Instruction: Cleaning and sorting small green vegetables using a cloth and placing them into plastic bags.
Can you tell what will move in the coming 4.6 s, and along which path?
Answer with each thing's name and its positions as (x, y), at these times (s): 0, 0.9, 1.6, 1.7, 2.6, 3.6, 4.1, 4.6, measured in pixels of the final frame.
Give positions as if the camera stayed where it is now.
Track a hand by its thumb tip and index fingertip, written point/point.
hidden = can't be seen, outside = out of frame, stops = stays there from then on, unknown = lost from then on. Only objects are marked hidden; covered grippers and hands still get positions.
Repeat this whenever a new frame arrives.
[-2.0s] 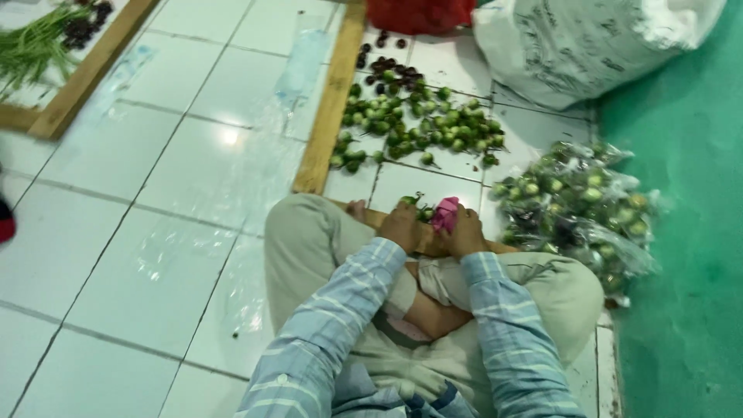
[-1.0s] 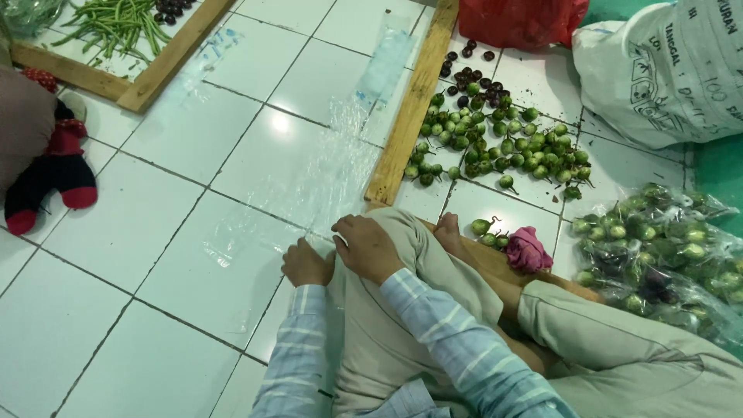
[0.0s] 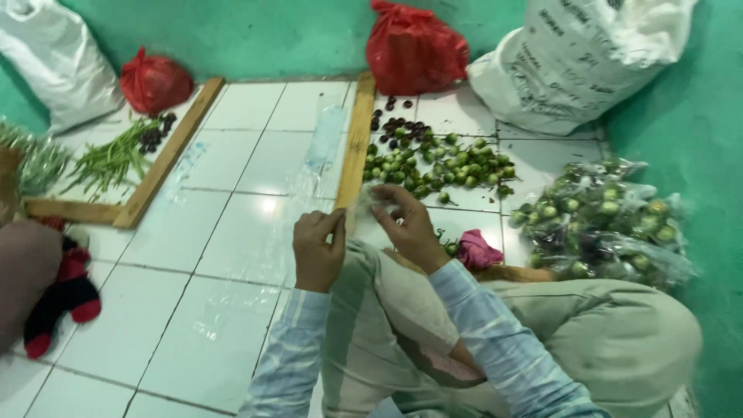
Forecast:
clear plastic bag: (361, 209) (456, 182) (460, 200) (458, 201) (462, 176) (467, 176) (453, 177) (444, 179)
left hand: (341, 217)/(345, 213) (451, 193)/(455, 181) (451, 204)/(452, 205) (451, 200)/(451, 202) (449, 195)/(456, 200) (441, 204)/(437, 193) (424, 184)/(425, 186) (424, 185)/(425, 184)
right hand: (373, 206)/(372, 188) (464, 189)/(461, 191) (475, 183)/(468, 185) (467, 188)/(468, 188) (470, 203)/(469, 203) (474, 199)/(475, 188) (451, 211)/(460, 203) (461, 260)/(455, 250)

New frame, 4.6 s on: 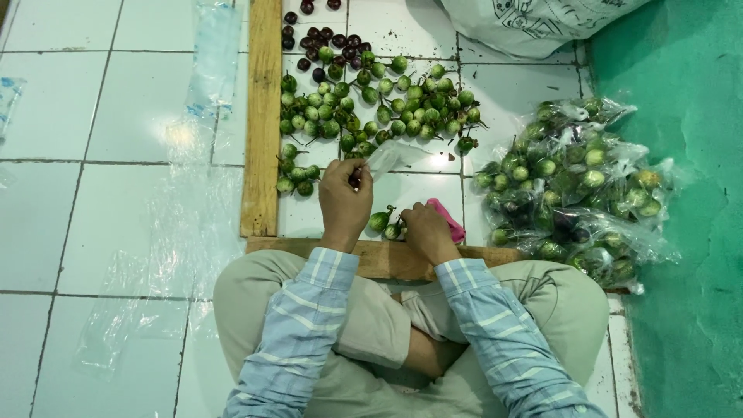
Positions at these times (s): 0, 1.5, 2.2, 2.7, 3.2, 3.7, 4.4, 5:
clear plastic bag: (392, 157) (417, 171) (386, 183) (370, 185) (377, 188) (389, 193) (395, 200) (396, 198)
small round green eggplant: (404, 229) (432, 189) hidden hidden hidden hidden hidden hidden
oval green eggplant: (378, 221) (378, 221) (378, 221) (375, 224) (400, 183) stops
left hand: (364, 168)/(365, 164) (412, 193)/(415, 190) (370, 174)/(371, 172) (353, 172)/(356, 169) (364, 172)/(366, 170) (380, 179)/(385, 177) (384, 181)/(388, 178) (387, 182)/(392, 179)
right hand: (413, 234)/(406, 221) (420, 184)/(435, 188) (425, 193)/(412, 190) (376, 235)/(373, 217) (392, 195)/(399, 174) (391, 190)/(401, 171) (396, 203)/(404, 179) (401, 196)/(408, 183)

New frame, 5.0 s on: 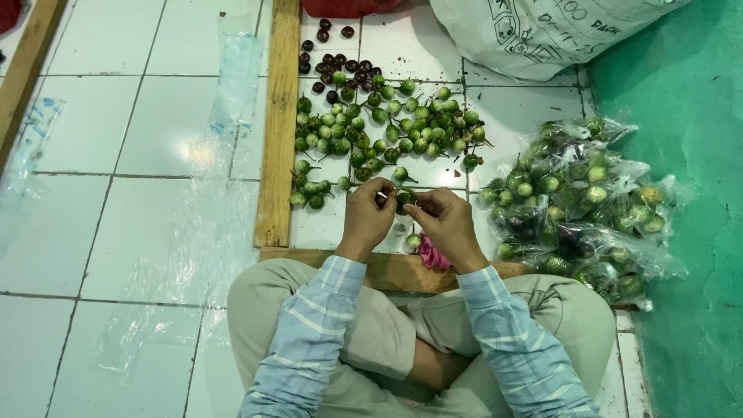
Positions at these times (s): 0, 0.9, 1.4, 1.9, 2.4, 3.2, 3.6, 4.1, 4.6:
oval green eggplant: (404, 200) (403, 200) (394, 206) (397, 205) (396, 204) (397, 214) (399, 212) (390, 222) (389, 220)
small pale green eggplant: (413, 240) (413, 240) (413, 240) (413, 240) (413, 240) (413, 240) (413, 240) (410, 232) (406, 194)
left hand: (392, 195)/(396, 192) (393, 192)/(398, 189) (377, 199)/(383, 196) (386, 199)/(394, 195) (380, 186)/(391, 184) (387, 211)/(396, 208) (383, 202)/(386, 201) (380, 194)/(381, 199) (379, 188)/(384, 192)
right hand: (405, 208)/(412, 196) (417, 198)/(410, 192) (406, 204)/(402, 198) (413, 201)/(407, 196) (408, 203)/(402, 198) (406, 205)/(402, 202) (413, 199)/(406, 194) (412, 243)/(405, 236) (405, 204)/(402, 182)

